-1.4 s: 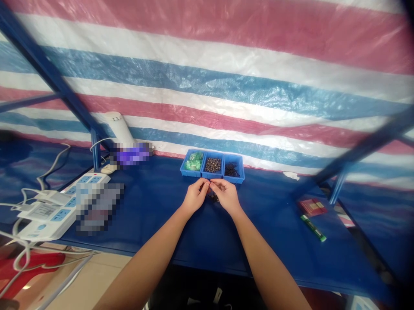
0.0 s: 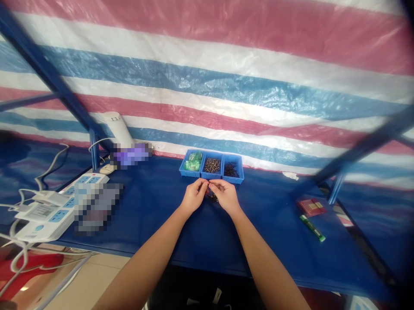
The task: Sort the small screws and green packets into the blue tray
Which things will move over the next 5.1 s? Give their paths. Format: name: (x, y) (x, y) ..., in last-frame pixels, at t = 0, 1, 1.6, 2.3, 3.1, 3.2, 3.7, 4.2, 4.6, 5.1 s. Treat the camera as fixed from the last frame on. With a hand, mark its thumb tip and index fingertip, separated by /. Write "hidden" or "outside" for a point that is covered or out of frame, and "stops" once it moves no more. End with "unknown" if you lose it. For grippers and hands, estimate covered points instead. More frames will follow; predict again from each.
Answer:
bunch of small dark screws: (215, 185) (214, 184) (214, 184) (215, 183) (215, 185) (215, 185) (215, 197) (214, 195) (213, 193) (216, 184)
right hand: (211, 185)/(209, 182) (211, 185)/(210, 181) (210, 185)/(208, 182) (212, 184)/(210, 181) (211, 185)/(210, 181) (211, 185)/(210, 182) (214, 180)/(213, 175) (208, 199)/(209, 196) (211, 193)/(210, 196) (215, 184)/(213, 181)

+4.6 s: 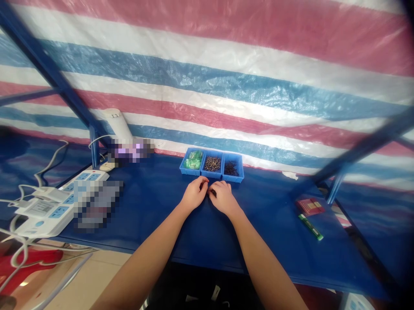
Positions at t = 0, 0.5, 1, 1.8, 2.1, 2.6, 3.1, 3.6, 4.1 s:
bunch of small dark screws: (213, 191) (216, 182) stops
right hand: (211, 191)/(209, 194) (215, 182)/(212, 179) (213, 183)/(212, 182) stops

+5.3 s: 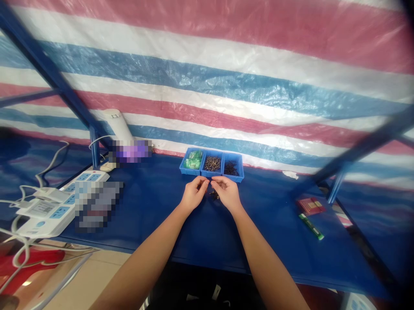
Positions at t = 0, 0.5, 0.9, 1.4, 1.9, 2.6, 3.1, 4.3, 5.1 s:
bunch of small dark screws: (217, 183) (216, 183) (217, 183) (224, 180) (225, 182) (214, 191) (216, 184) stops
right hand: (213, 183)/(212, 179) (213, 182)/(212, 178) (213, 182)/(212, 179) (219, 178)/(219, 177) (221, 180)/(219, 178) (213, 191)/(210, 191) (213, 184)/(210, 182) stops

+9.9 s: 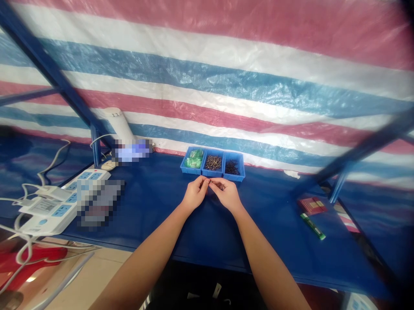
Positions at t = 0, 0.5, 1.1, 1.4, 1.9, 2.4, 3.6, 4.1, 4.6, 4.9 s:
bunch of small dark screws: (217, 184) (222, 181) (226, 177) (220, 195) (218, 190) (217, 190) (217, 184) stops
right hand: (211, 184)/(209, 180) (217, 179)/(216, 176) (224, 175)/(224, 173) (217, 179)/(217, 168) (217, 190)/(215, 188) (217, 188)/(213, 190) (212, 183)/(208, 181) stops

